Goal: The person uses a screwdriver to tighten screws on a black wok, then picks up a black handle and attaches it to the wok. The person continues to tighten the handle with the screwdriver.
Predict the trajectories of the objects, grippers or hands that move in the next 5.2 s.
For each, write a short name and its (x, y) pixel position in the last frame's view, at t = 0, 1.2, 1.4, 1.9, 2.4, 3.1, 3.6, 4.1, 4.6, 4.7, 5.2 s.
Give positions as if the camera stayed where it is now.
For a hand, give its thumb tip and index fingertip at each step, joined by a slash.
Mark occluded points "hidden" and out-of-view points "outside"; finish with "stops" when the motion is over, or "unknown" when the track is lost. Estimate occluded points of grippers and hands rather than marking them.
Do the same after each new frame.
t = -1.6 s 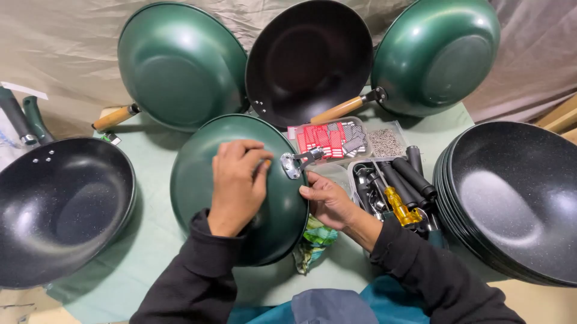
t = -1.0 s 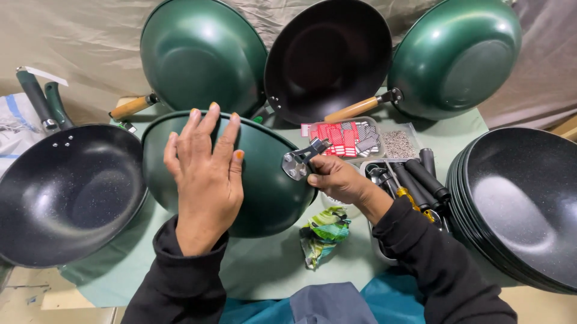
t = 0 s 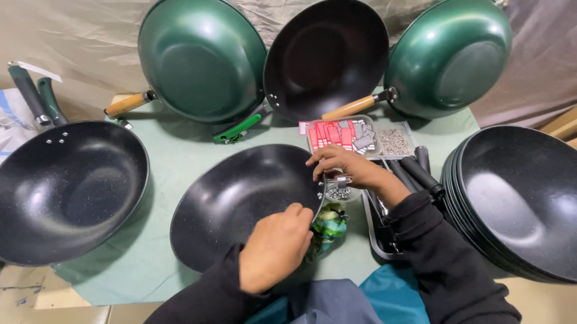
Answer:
yellow-handled screwdriver: hidden hidden (424, 214) (400, 190) (394, 184) (381, 171) (294, 181) (276, 185) stops
left hand: (309, 234)/(301, 230) (328, 226)/(318, 213) (334, 220)/(324, 208) (372, 202)/(375, 198) (391, 180)/(394, 193) (363, 188)/(365, 156) (285, 192)/(289, 184) (272, 194)/(268, 189) (273, 195)/(270, 188) (273, 195)/(270, 188) (270, 194)/(265, 186)
right hand: (326, 178)/(315, 181) (388, 191)/(389, 193) (383, 191)/(381, 193) (400, 189)/(407, 182) (393, 191)/(400, 182) (356, 172)/(361, 154) (331, 164)/(328, 160) (319, 166)/(324, 176) (317, 175)/(320, 179) stops

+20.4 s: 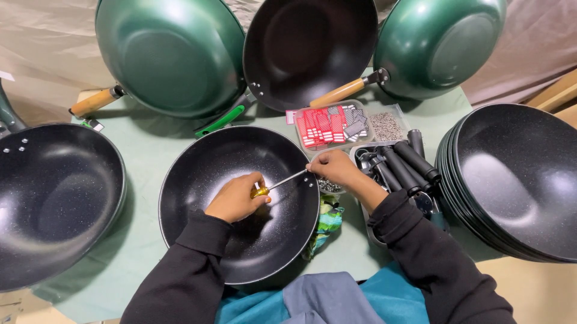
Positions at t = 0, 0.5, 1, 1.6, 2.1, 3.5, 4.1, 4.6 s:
left hand: (266, 199)/(263, 189) (267, 197)/(261, 192) (268, 197)/(264, 192) (266, 193)/(263, 191) (260, 201)/(258, 198) (257, 205)/(256, 200) (255, 203)/(253, 198) (255, 204)/(249, 201)
right hand: (308, 167)/(310, 170) (308, 167)/(311, 170) (307, 167)/(310, 171) (308, 168)/(311, 171) (311, 169)/(317, 176) (305, 175)/(315, 183) stops

